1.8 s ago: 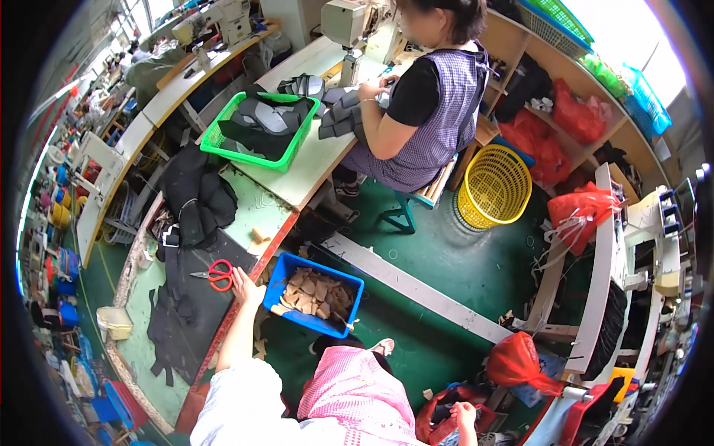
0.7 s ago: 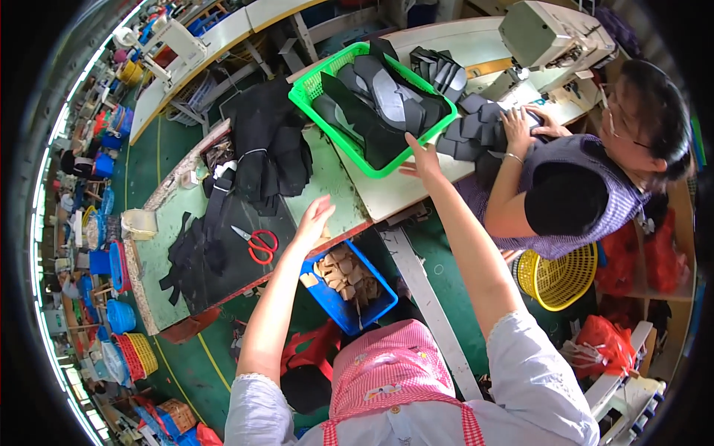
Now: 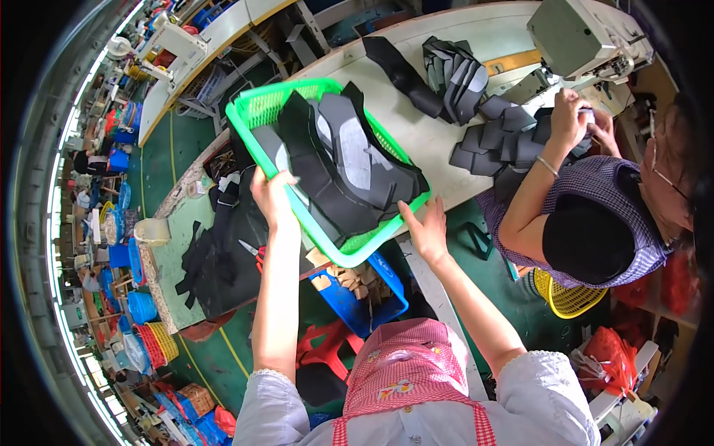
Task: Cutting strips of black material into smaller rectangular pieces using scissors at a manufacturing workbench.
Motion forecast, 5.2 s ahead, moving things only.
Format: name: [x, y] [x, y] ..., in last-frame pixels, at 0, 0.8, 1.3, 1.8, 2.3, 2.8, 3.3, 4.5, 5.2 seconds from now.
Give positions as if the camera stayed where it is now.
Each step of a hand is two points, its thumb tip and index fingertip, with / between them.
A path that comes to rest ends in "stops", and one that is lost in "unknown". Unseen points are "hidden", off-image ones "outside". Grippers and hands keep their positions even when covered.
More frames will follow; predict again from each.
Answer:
green plastic basket: [328, 169] [359, 115] [272, 137] [276, 128] [247, 149] [161, 237] [176, 328] [156, 297] [156, 297]
stack of black and grey shoe uppers: [340, 162] [353, 142] [359, 135] [366, 126] [378, 145] [355, 130] stops
pile of small black cut pieces: hidden hidden hidden hidden hidden hidden [217, 273] [236, 265] [184, 307]
left hand: [290, 175]/[283, 163] [396, 118]/[398, 108] [265, 132]/[252, 126] [240, 153]/[233, 143] [236, 168]/[234, 158] [128, 276]/[118, 271] [164, 358]/[159, 350] [215, 267]/[224, 263] [165, 314]/[171, 312]
right hand: [400, 209]/[433, 194] [399, 115]/[370, 117] [432, 115]/[433, 126] [336, 160]/[321, 140] [357, 151]/[357, 137] [357, 264]/[355, 254] [235, 292]/[215, 266] [219, 266]/[215, 261] [181, 297]/[177, 286]

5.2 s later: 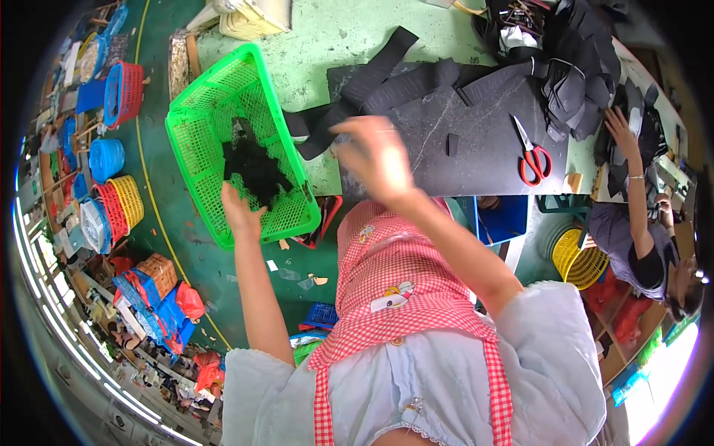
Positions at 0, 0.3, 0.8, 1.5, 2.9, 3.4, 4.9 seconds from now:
green plastic basket: [242, 147] [242, 147] [242, 147] [260, 145] [457, 92] stops
bunch of long black strips: [368, 91] [368, 91] [393, 82] [358, 10] [450, 255] [467, 228] [522, 265]
small black rectangular piece: [452, 145] [459, 143] [345, 183] hidden hidden hidden hidden
left hand: [228, 181]/[233, 175] [371, 105]/[346, 65] [384, 94]/[384, 58] [329, 30]/outside [430, 316]/[454, 281] [428, 298]/[452, 299] [538, 284]/[541, 249]
right hand: [345, 156]/[346, 131] [455, 154]/[460, 138] [349, 193]/[347, 182] [293, 174]/[308, 147] [480, 256]/[467, 218] [511, 229]/[481, 215] [568, 272]/[577, 253]

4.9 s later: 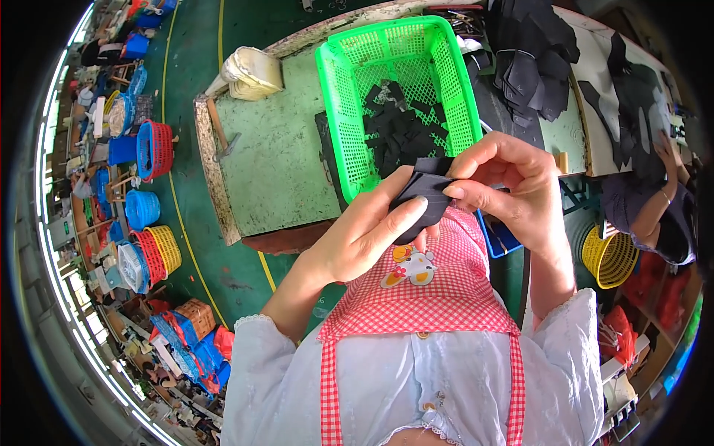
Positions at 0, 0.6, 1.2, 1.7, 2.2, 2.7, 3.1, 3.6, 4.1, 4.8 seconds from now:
red-handled scissors: [505, 145] [505, 145] [505, 145] [505, 145] [505, 145] [505, 147] [500, 146] [470, 179] [451, 185] [447, 155]
bunch of long black strips: [422, 201] [428, 198] [432, 210] [422, 206] [413, 202] [392, 183] [399, 173] [385, 149] [387, 149] [386, 168]
left hand: [418, 200]/[439, 186] [428, 210]/[443, 186] [430, 216]/[443, 203] [433, 218]/[447, 221] [424, 197]/[428, 217] [401, 177]/[404, 199] [408, 165]/[409, 189] [395, 144]/[401, 170] [399, 148]/[404, 169] [412, 151]/[414, 168]
right hand: [455, 189]/[459, 171] [459, 182]/[466, 170] [465, 191]/[462, 175] [456, 186]/[463, 176] [451, 189]/[450, 183] [506, 173]/[508, 152] [512, 160]/[515, 143] [472, 197]/[463, 206] [444, 205]/[453, 214] [434, 183]/[453, 192]

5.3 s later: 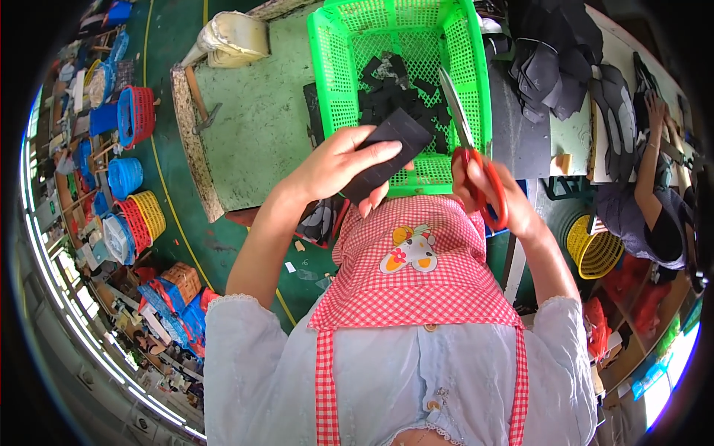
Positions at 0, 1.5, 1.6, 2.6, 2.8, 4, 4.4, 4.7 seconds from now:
red-handled scissors: [470, 153] [460, 187] [458, 193] [461, 158] [474, 135] [456, 168] [464, 168] [451, 200]
bunch of long black strips: [386, 152] [376, 154] [375, 155] [393, 182] [392, 188] [386, 177] [374, 155] [376, 157]
left hand: [398, 146]/[405, 170] [390, 149]/[393, 174] [387, 144]/[391, 170] [415, 166]/[412, 185] [407, 170]/[408, 187] [407, 152]/[406, 172] [382, 147]/[390, 169] [385, 142]/[395, 163]
right hand: [459, 173]/[464, 183] [455, 195]/[453, 206] [459, 203]/[449, 217] [431, 187]/[448, 190] [434, 182]/[455, 166] [439, 187]/[452, 200] [456, 183]/[456, 196] [435, 221]/[444, 217]

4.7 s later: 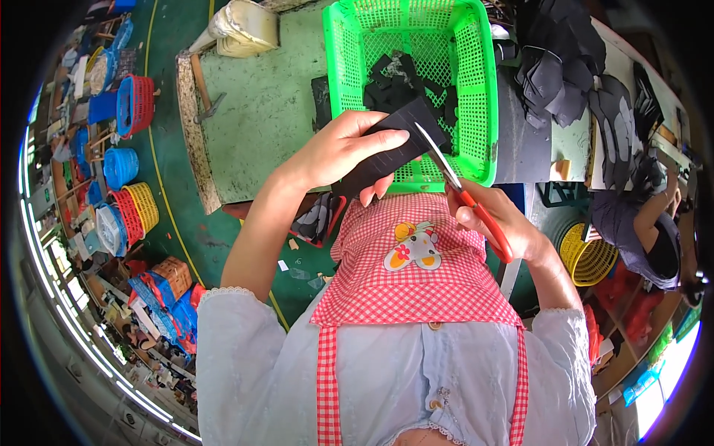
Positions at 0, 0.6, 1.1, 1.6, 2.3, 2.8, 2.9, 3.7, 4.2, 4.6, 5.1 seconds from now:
red-handled scissors: [463, 194] [463, 190] [485, 139] [462, 192] [462, 185] [479, 139] [472, 169] [465, 193] [501, 131] [491, 131] [502, 145]
bunch of long black strips: [393, 146] [394, 165] [394, 159] [396, 151] [393, 167] [397, 170] [388, 157] [397, 165] [392, 191] [398, 188] [407, 182]
left hand: [404, 132]/[410, 155] [420, 146]/[421, 168] [401, 148]/[397, 169] [409, 133]/[408, 151] [419, 141]/[420, 158] [409, 165]/[406, 181] [396, 148]/[399, 166] [420, 152]/[413, 173] [413, 177]/[408, 191] [417, 179]/[423, 198] [420, 180]/[418, 193]
right hand: [448, 213]/[453, 211] [450, 209]/[461, 218] [468, 159]/[470, 170] [447, 213]/[454, 208] [450, 206]/[459, 220] [451, 169]/[467, 166] [470, 182]/[458, 196] [451, 212]/[460, 222] [456, 171]/[479, 164] [446, 180]/[468, 165] [452, 178]/[475, 169]

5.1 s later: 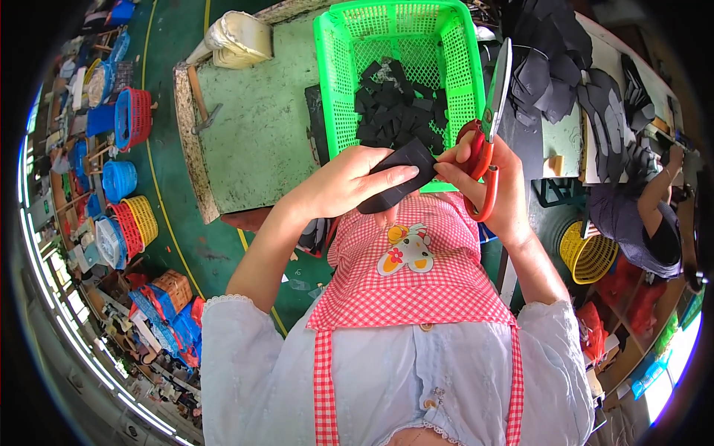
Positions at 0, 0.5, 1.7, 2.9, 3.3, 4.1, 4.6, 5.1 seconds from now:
red-handled scissors: [486, 134] [483, 139] [410, 91] [425, 93] [422, 110] [447, 196] [445, 184] [466, 112]
bunch of long black strips: [396, 176] [402, 170] [349, 216] [362, 188] [358, 194] [365, 166] [385, 167] [395, 179]
left hand: [409, 173]/[408, 187] [417, 164]/[400, 169] [369, 188]/[386, 179] [362, 169]/[383, 173] [367, 182]/[377, 189] [373, 154]/[392, 173] [398, 152]/[413, 175] [413, 150]/[423, 155]
right hand: [440, 170]/[462, 159] [446, 150]/[455, 140] [393, 125]/[401, 111] [401, 114]/[407, 107] [389, 147]/[402, 135] [435, 220]/[452, 213] [431, 207]/[452, 206] [434, 162]/[453, 143]

